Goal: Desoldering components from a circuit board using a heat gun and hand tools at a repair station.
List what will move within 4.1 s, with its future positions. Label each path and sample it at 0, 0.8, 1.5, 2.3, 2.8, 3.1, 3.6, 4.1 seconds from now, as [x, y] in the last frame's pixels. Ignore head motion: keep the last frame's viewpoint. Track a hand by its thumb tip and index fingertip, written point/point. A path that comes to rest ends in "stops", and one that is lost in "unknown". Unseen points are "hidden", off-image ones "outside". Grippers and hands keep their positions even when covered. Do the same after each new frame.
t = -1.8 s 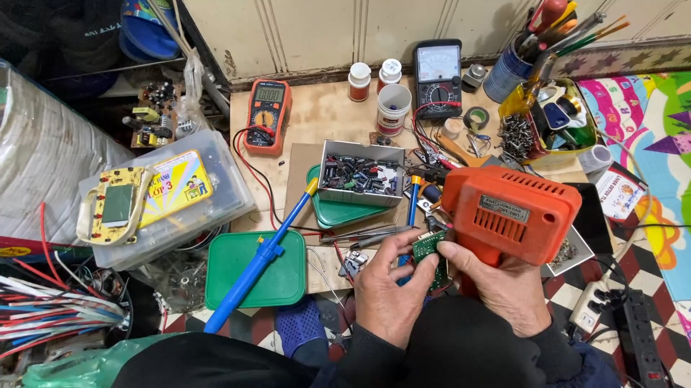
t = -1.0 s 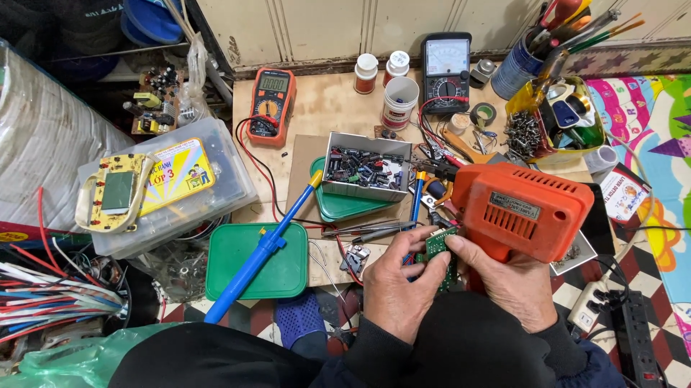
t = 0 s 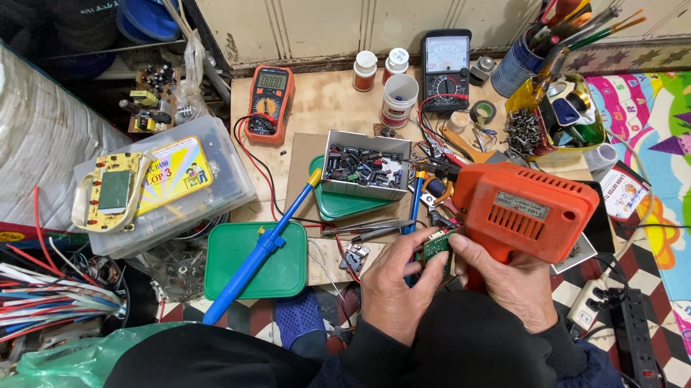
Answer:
orange soldering gun: [523, 212] [516, 213] [508, 212] stops

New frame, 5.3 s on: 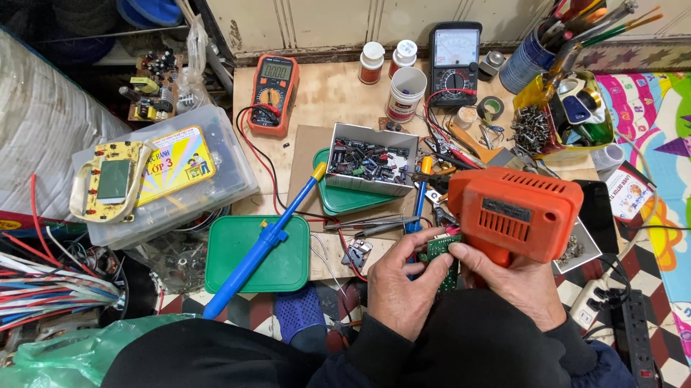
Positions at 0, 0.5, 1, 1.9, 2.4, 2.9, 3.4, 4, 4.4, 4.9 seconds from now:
orange soldering gun: [512, 214] [514, 218] [515, 219] [525, 220] [527, 218] [522, 219] [523, 219] [527, 221] [504, 248] [475, 217]
small green circuit board: [443, 258] [446, 259] [446, 259] [444, 260] [445, 259] [444, 254] [445, 253] [445, 260] [369, 269] [357, 270]
left hand: [449, 254]/[443, 227] [451, 259]/[446, 228] [452, 259]/[447, 228] [451, 259]/[447, 230] [451, 257]/[446, 228] [449, 259]/[448, 230] [450, 260]/[449, 233] [450, 257]/[442, 229] [367, 261]/[351, 240] [356, 262]/[341, 241]
right hand: [457, 248]/[467, 234] [459, 250]/[468, 232] [458, 250]/[471, 231] [467, 247]/[472, 238] [463, 246]/[472, 242] [460, 250]/[473, 232] [461, 252]/[472, 239] [466, 248]/[472, 242] [472, 268]/[490, 230] [447, 234]/[447, 235]

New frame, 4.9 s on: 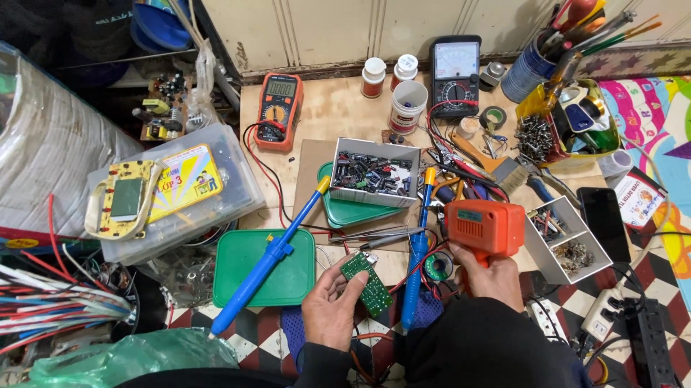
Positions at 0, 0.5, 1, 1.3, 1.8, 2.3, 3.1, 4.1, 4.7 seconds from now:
orange soldering gun: [484, 228] [484, 229] [484, 231] [486, 230] [484, 230] [484, 230] [485, 230] [660, 310] [636, 299]
small green circuit board: [366, 283] [371, 284] [372, 286] [375, 286] [376, 287] [378, 286] [378, 285] [394, 288] [395, 288]
left hand: [365, 275]/[350, 255] [371, 276]/[357, 256] [372, 276]/[350, 261] [374, 278]/[352, 260] [376, 278]/[359, 258] [378, 277]/[361, 257] [379, 278]/[362, 259] [397, 277]/[373, 260] [396, 280]/[377, 259]
right hand: [456, 246]/[456, 247] [455, 243]/[452, 240] [456, 242]/[450, 256] [457, 240]/[448, 257] [456, 240]/[449, 254] [455, 240]/[450, 259] [456, 240]/[448, 257] [613, 310]/[612, 306] [593, 302]/[591, 300]

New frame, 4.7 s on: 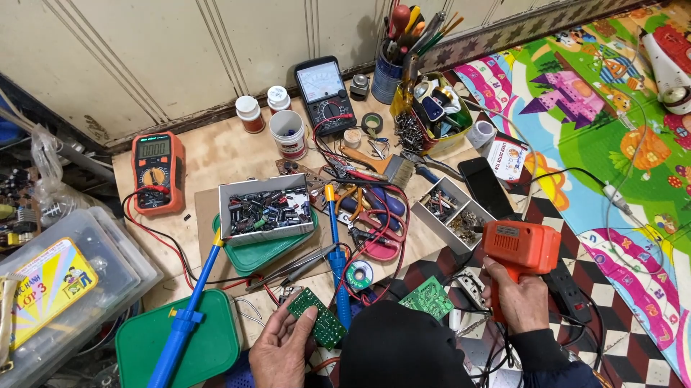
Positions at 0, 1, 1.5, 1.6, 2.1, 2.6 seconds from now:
orange soldering gun: [518, 248] [515, 282] [496, 283] [490, 283] [476, 284] [472, 285]
small green circuit board: [317, 317] [355, 273] stops
left hand: [314, 309]/[295, 294] [352, 265]/[336, 245] stops
right hand: [490, 263]/[490, 260] [462, 301]/[496, 248] unknown

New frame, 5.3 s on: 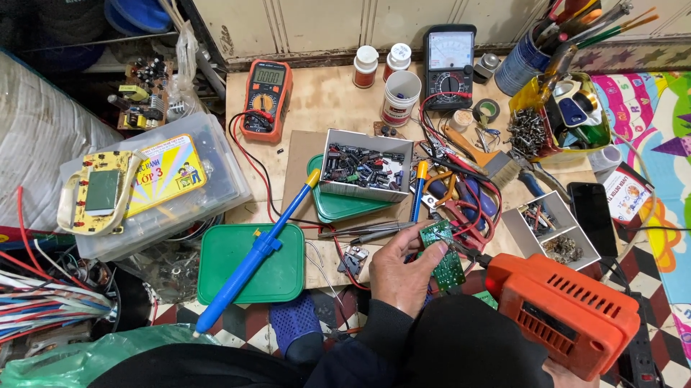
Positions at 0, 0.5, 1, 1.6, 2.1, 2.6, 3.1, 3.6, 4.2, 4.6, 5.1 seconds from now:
orange soldering gun: hidden hidden hidden [594, 320] [657, 317] [567, 228] [567, 216] [567, 218] [560, 216] stops
small green circuit board: [443, 255] [443, 255] [442, 255] [445, 255] [448, 258] [426, 254] [394, 249] [423, 259] [417, 262] [321, 124] [340, 94]
left hand: [443, 246]/[435, 224] [444, 245]/[434, 224] [444, 245]/[434, 223] [445, 243]/[433, 223] [445, 246]/[434, 227] [421, 242]/[402, 226] [385, 236]/[364, 223] [415, 248]/[399, 224] [411, 252]/[395, 214] [320, 99]/[295, 58] [332, 73]/[318, 40]

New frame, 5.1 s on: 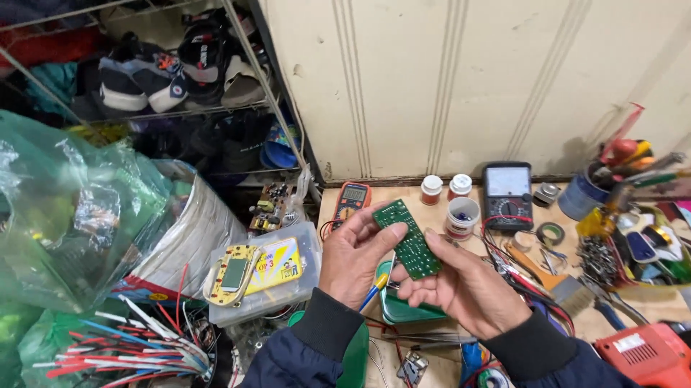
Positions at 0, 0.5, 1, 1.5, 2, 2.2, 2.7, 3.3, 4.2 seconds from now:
small green circuit board: [407, 239] [435, 232] [424, 229] [456, 240] [444, 238] [445, 242] [442, 244] [441, 245] [439, 249]
left hand: [403, 230]/[396, 204] [426, 224]/[419, 198] [418, 232]/[412, 202] [440, 245]/[439, 233] [431, 241]/[422, 233] [431, 241]/[422, 236] [426, 243]/[422, 240] [422, 239]/[423, 236] [415, 236]/[419, 220]
right hand: [427, 237]/[404, 238] [459, 235]/[434, 239] [457, 247]/[435, 229] [453, 260]/[477, 221] [444, 268]/[458, 228] [444, 269]/[457, 231] [440, 271]/[453, 235] [438, 271]/[454, 236] [435, 274]/[451, 240]

